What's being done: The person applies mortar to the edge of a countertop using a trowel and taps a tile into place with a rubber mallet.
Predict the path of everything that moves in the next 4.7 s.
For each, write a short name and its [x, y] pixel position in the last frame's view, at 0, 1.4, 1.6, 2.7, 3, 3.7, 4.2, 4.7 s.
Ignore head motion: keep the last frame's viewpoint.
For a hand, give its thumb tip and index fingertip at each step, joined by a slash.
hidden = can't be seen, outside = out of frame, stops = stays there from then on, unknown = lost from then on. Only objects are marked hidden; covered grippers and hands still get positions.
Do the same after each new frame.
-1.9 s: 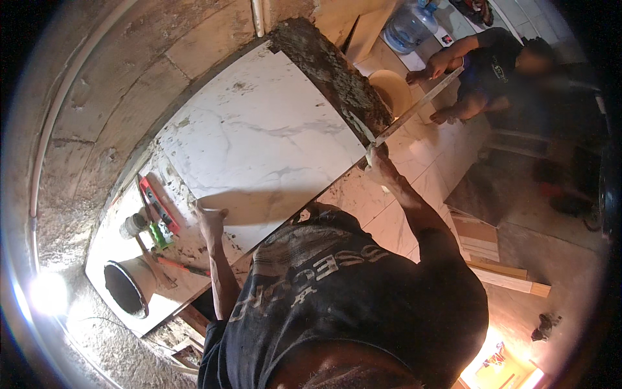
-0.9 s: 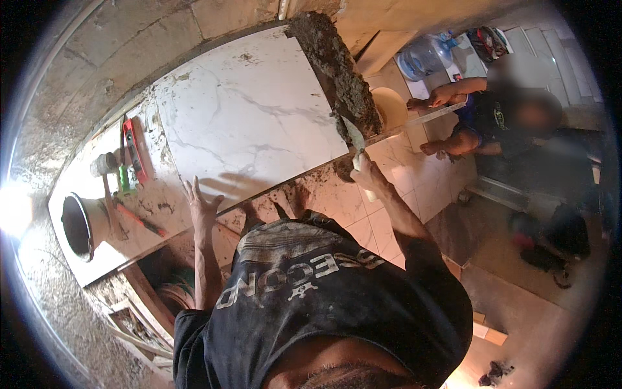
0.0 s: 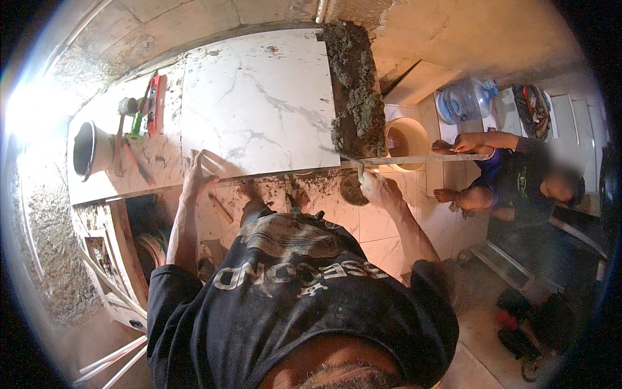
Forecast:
pointed metal trowel with cream handle: [354, 165] [340, 151] [351, 125] [351, 133] [358, 167] [359, 141] [365, 170] [363, 168]
right hand: [362, 180]/[364, 168] [325, 161]/[336, 153] [338, 139]/[346, 133] [357, 131]/[353, 145] [367, 162]/[362, 176] [365, 136]/[366, 150] [373, 165]/[372, 181] [370, 163]/[371, 179]

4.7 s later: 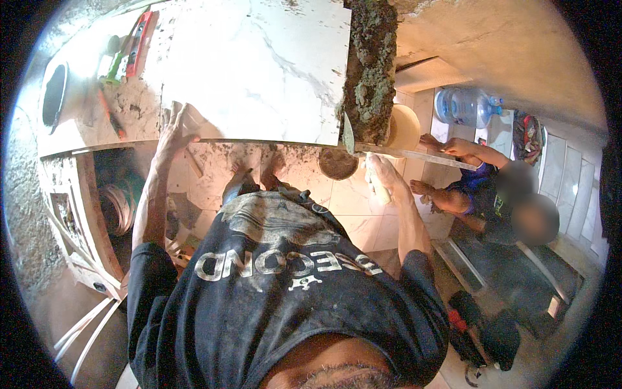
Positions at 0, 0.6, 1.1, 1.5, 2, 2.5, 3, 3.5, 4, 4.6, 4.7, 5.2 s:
pointed metal trowel with cream handle: [362, 155] [366, 164] [369, 169] [368, 160] [370, 141] [365, 133] [348, 148] [347, 150] [345, 136] [351, 104] [351, 113] [366, 107]
left hand: [194, 138]/[185, 103] [196, 139]/[186, 104] [203, 142]/[191, 110] [205, 145]/[195, 113] [203, 143]/[195, 112] [198, 141]/[187, 108] [245, 151]/[228, 122] [238, 149]/[226, 121] [236, 148]/[224, 121] [236, 152]/[225, 125] [236, 152]/[225, 125] [236, 148]/[227, 121]
right hand: [370, 152]/[366, 167] [370, 168]/[365, 174] [374, 165]/[378, 178] [377, 156]/[377, 172] [376, 143]/[373, 156] [373, 144]/[380, 138] [357, 151]/[348, 160] [353, 150]/[346, 160] [351, 139]/[345, 151] [357, 110]/[351, 123] [357, 111]/[351, 126] [373, 106]/[367, 119]

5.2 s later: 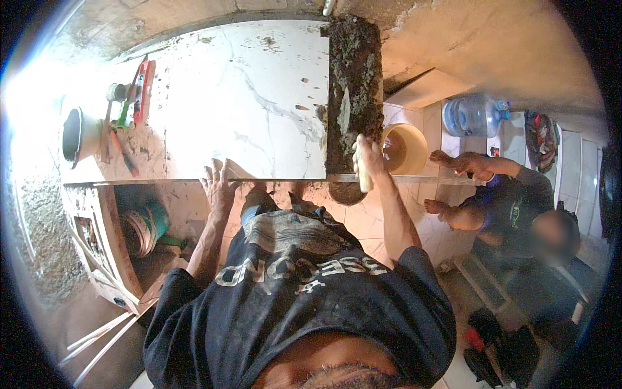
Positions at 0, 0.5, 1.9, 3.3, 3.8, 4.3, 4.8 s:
pointed metal trowel with cream handle: [353, 137] [348, 115] [351, 98] [369, 144] [362, 164] [358, 148] [347, 119]
right hand: [359, 136]/[355, 149] [349, 112]/[350, 127] [355, 92]/[354, 107] [375, 140]/[369, 153] [366, 161]/[359, 172] [359, 146]/[357, 157] [346, 114]/[346, 128]

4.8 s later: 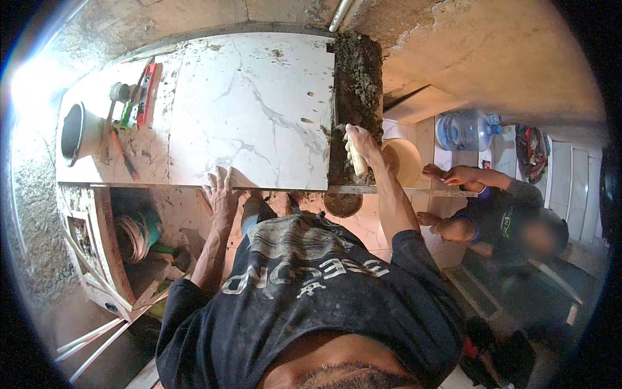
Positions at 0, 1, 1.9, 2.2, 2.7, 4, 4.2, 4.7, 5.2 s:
pointed metal trowel with cream handle: [348, 132] [352, 166] [348, 166] [352, 113] [353, 103] [357, 85] [355, 92] [358, 123] [354, 89]
right hand: [347, 127]/[346, 140] [357, 164]/[355, 174] [355, 163]/[348, 176] [357, 108]/[349, 120] [357, 99]/[357, 113] [362, 79]/[360, 92] [357, 85]/[356, 99] [364, 120]/[362, 135] [360, 84]/[359, 98]

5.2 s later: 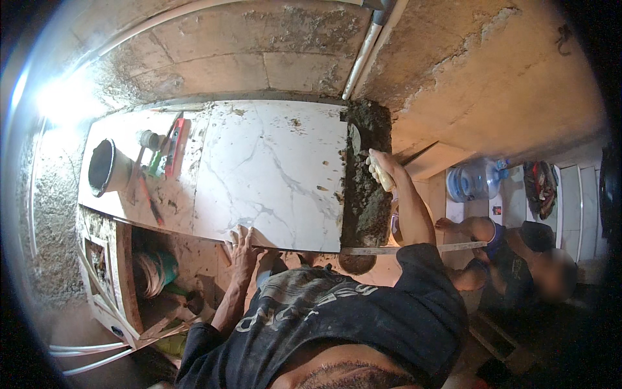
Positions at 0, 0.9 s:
pointed metal trowel with cream handle: [365, 156] [370, 175]
right hand: [370, 150]/[370, 164] [376, 172]/[373, 186]

